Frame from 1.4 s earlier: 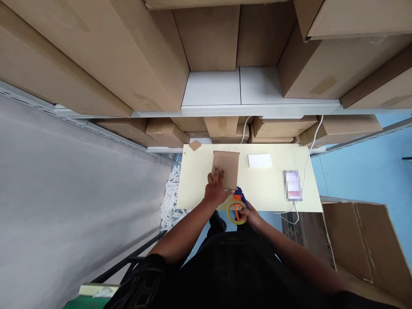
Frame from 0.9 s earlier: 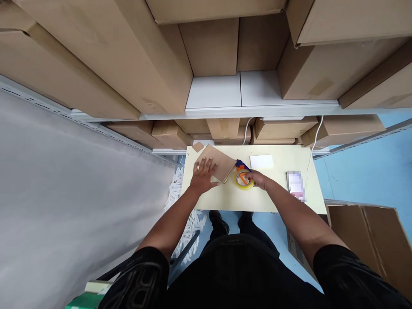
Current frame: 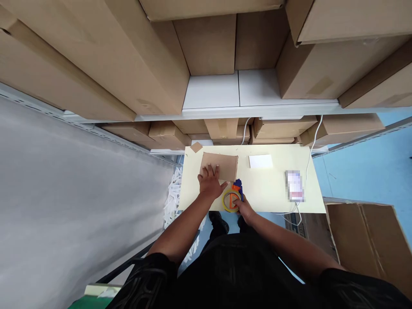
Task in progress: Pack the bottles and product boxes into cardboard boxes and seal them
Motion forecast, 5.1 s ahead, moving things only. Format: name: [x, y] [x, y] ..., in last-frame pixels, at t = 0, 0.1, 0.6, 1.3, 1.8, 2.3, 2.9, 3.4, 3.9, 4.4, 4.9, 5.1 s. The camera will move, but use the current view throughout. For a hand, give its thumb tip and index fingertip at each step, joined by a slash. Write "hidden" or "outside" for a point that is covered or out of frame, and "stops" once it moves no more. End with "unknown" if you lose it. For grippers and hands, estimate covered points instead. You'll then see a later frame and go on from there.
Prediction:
small brown cardboard box: [220, 167] [217, 166] [216, 167] [217, 169] [217, 168] [216, 169] [217, 169] [216, 170] [219, 171] [225, 175] [223, 184] [221, 178]
blue and orange tape dispenser with yellow tape: [233, 197] [235, 189] [251, 200] [241, 193] [241, 206] [269, 190] [231, 99] [229, 90] stops
left hand: [227, 181]/[217, 166] [223, 184]/[216, 167] [218, 182]/[214, 169] [218, 183]/[215, 170] [219, 183]/[215, 170] [219, 184]/[214, 170] [216, 190]/[213, 171] [211, 186]/[209, 171] [205, 187]/[206, 177] [208, 192]/[208, 187] [204, 197]/[205, 194] [203, 190]/[203, 182]
right hand: [233, 200]/[234, 193] [237, 193]/[237, 188] [257, 203]/[252, 192] [244, 195]/[239, 191] [244, 205]/[235, 196] [277, 192]/[268, 181] [237, 106]/[241, 104] unknown

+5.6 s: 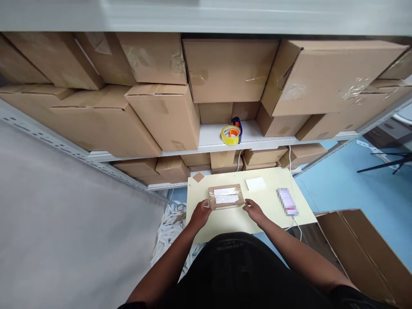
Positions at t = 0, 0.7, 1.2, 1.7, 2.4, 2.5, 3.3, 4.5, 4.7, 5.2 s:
white shipping label: [256, 184] [256, 184] [256, 182] [256, 182] [265, 176] [265, 174] [274, 175] [252, 180] [263, 179] [267, 188]
left hand: [210, 207]/[208, 200] [248, 187]/[248, 189] [250, 185]/[251, 187] [248, 185]/[249, 186] [267, 171]/[269, 171] [266, 169]/[267, 166] [264, 178]/[262, 176] [244, 197]/[245, 198] [247, 199]/[248, 200] [261, 198]/[262, 208]
right hand: [244, 207]/[244, 201] [262, 213]/[259, 212] [272, 214]/[268, 214] [270, 213]/[266, 214] [267, 175]/[267, 175] [270, 172]/[269, 175] [289, 170]/[286, 174] [249, 190]/[246, 189] [262, 188]/[260, 189] [277, 186]/[269, 178]

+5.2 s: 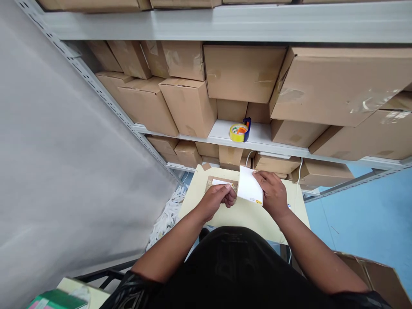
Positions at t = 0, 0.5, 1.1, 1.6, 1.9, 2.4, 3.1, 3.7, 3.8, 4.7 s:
white shipping label: [250, 185] [242, 184] [238, 191] [231, 189] [224, 185] [224, 195] [219, 183] [210, 178] [211, 178] [221, 187]
left hand: [232, 185]/[234, 197] [231, 193]/[228, 197] [231, 186]/[229, 191] [229, 188]/[229, 193] [228, 192]/[229, 197] [220, 199]/[221, 202] [159, 206]/[159, 209] [169, 185]/[168, 190] [181, 179]/[183, 188] [211, 186]/[210, 189]
right hand: [257, 184]/[251, 174] [252, 182]/[245, 170] [242, 194]/[235, 182] [230, 205]/[233, 183] [228, 197]/[225, 196] [232, 192]/[230, 197] [226, 184]/[227, 186] [220, 183]/[222, 183] [221, 186]/[222, 184] [231, 193]/[230, 192]

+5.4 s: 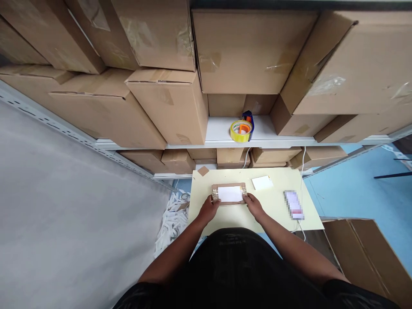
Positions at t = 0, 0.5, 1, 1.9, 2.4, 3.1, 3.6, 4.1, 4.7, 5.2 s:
small brown cardboard box: [229, 194] [231, 187] [267, 189] outside outside hidden hidden hidden hidden hidden
white shipping label: [230, 194] [231, 187] [268, 189] outside hidden hidden hidden hidden hidden hidden
left hand: [219, 199]/[217, 197] [217, 193]/[216, 188] [253, 191]/[250, 183] outside/[404, 226] [406, 233]/[392, 231] [357, 254]/[345, 247] outside outside outside unknown
right hand: [244, 195]/[243, 195] [250, 190]/[247, 189] [294, 201]/[282, 198] outside outside [392, 250]/[377, 248] [314, 264]/[304, 256] [249, 266]/[247, 260] [171, 303]/[177, 294] outside

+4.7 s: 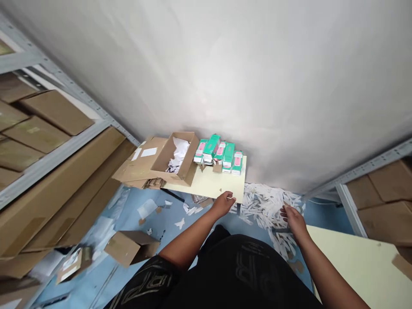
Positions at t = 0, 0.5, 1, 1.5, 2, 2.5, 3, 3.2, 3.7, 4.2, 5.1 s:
green and pink product box: [211, 147] [211, 147] [210, 141] [215, 148] [221, 157] [253, 178] [322, 248] [352, 274] [364, 281] [377, 267] [391, 291]
left hand: [235, 198]/[234, 195] [207, 160]/[202, 152] [210, 152]/[204, 141] unknown
right hand: [284, 207]/[281, 208] [250, 191]/[250, 194] [246, 190]/[247, 194] [234, 173]/[235, 177] [223, 150]/[223, 152] [254, 172]/[259, 172] [329, 246]/[331, 245] [363, 274]/[356, 269] [374, 281]/[356, 271] [356, 273]/[371, 286] [368, 287]/[396, 294]

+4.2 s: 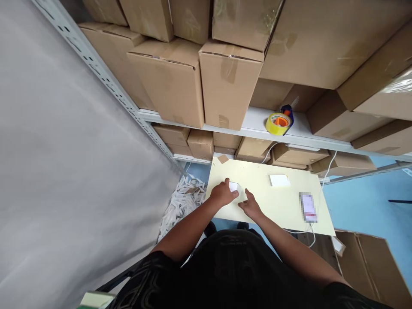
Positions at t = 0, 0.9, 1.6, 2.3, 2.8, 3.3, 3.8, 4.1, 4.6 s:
green and pink product box: [233, 189] [245, 186] [244, 187] [246, 189] [246, 188] [245, 194] [244, 188] stops
plastic-wrapped bottle: hidden hidden hidden hidden hidden hidden [242, 191] [243, 189] [248, 178]
left hand: [237, 193]/[229, 180] [242, 191]/[241, 181] [241, 194]/[239, 182] [242, 195]/[243, 186] [243, 184]/[241, 179] [247, 198]/[243, 186] [234, 189]/[238, 183] [246, 196]/[239, 187] [248, 186]/[245, 174]
right hand: [238, 201]/[242, 190] [243, 196]/[243, 181] [242, 197]/[242, 181] [243, 198]/[242, 182] [244, 199]/[243, 183] [243, 185]/[243, 185] [250, 186]/[246, 179] [246, 197]/[244, 182] [241, 197]/[241, 182]

